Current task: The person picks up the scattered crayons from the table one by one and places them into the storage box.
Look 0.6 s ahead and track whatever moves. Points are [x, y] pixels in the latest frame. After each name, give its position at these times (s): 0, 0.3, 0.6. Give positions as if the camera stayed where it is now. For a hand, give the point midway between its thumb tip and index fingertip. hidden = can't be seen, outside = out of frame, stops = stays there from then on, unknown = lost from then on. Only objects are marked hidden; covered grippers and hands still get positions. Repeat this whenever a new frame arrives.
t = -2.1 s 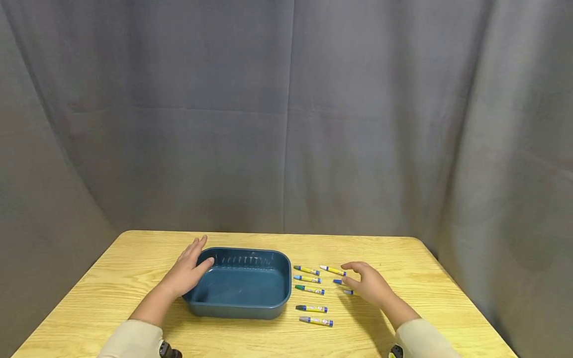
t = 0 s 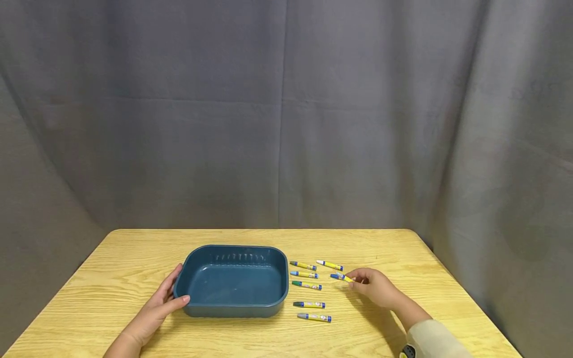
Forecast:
pale blue crayon: [350, 281] [324, 263] [289, 257]
right hand: [344, 276] [322, 260] [290, 255]

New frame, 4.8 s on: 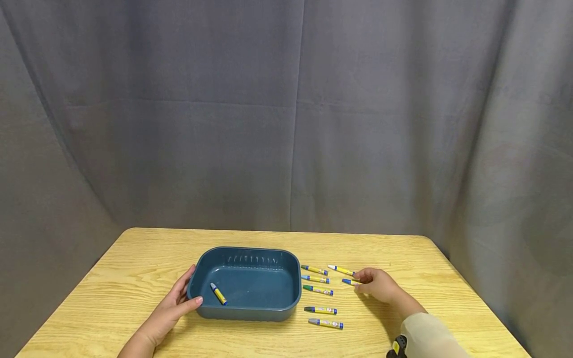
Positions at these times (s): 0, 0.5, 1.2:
bright blue crayon: [355, 283] [355, 283] [326, 255]
right hand: [351, 277] [351, 278] [325, 252]

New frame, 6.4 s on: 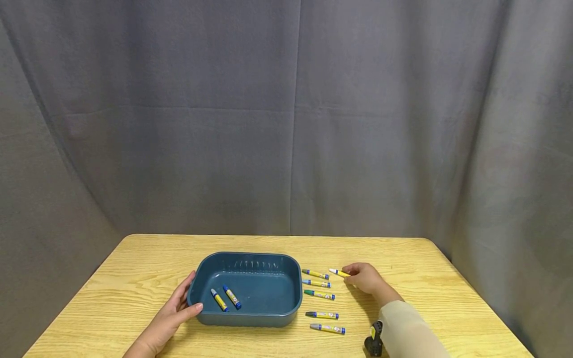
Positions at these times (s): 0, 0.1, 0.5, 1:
white crayon: [342, 273] [342, 273] [340, 267] [317, 250]
right hand: [342, 270] [342, 270] [339, 265] [317, 249]

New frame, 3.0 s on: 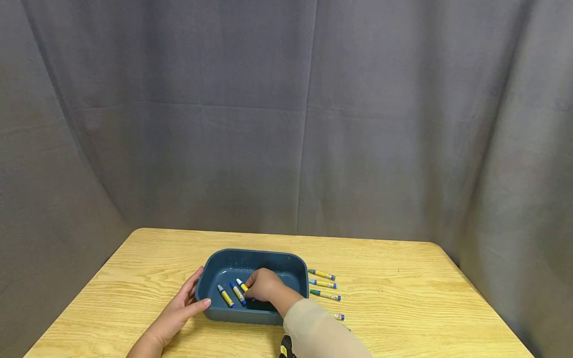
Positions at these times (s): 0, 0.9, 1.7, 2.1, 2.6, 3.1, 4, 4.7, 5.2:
gray crayon: hidden [328, 327] [328, 327] [328, 327] [331, 327] [330, 318] [275, 259] [251, 277] [251, 282]
right hand: [249, 287] [266, 264] [318, 299] [328, 313] [329, 322] [329, 313] [276, 253] [253, 273] [255, 278]

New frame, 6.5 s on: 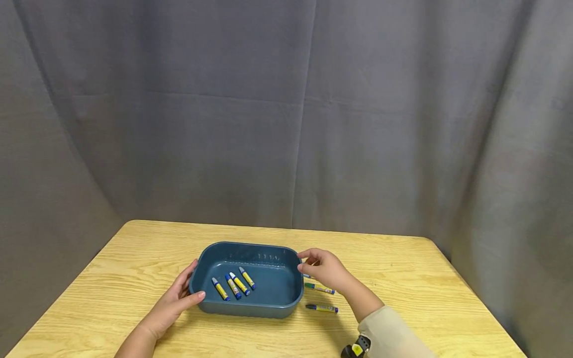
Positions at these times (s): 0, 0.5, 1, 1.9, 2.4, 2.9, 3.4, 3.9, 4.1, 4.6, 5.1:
dark navy crayon: [322, 308] [322, 308] [324, 307] [319, 272] [285, 254] [256, 263] [254, 278] stops
right hand: [298, 258] [314, 285] [317, 303] [315, 270] [284, 251] [257, 259] [255, 273] [254, 276] [254, 275] [264, 257] [296, 256]

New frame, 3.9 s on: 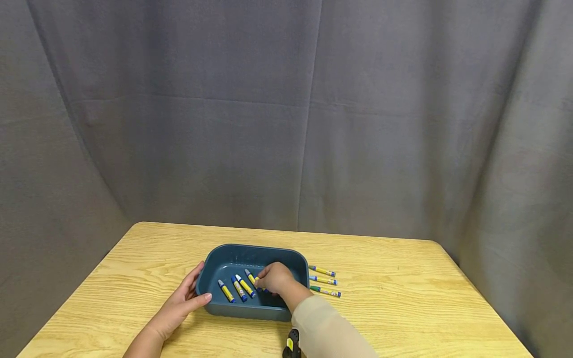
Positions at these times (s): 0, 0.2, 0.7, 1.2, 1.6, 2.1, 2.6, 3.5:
green crayon: [326, 291] [326, 291] [326, 291] [326, 291] [326, 291] [326, 291] [327, 291] [306, 254]
right hand: [259, 278] [260, 277] [270, 259] [301, 259] [317, 269] [323, 280] [323, 286] [304, 251]

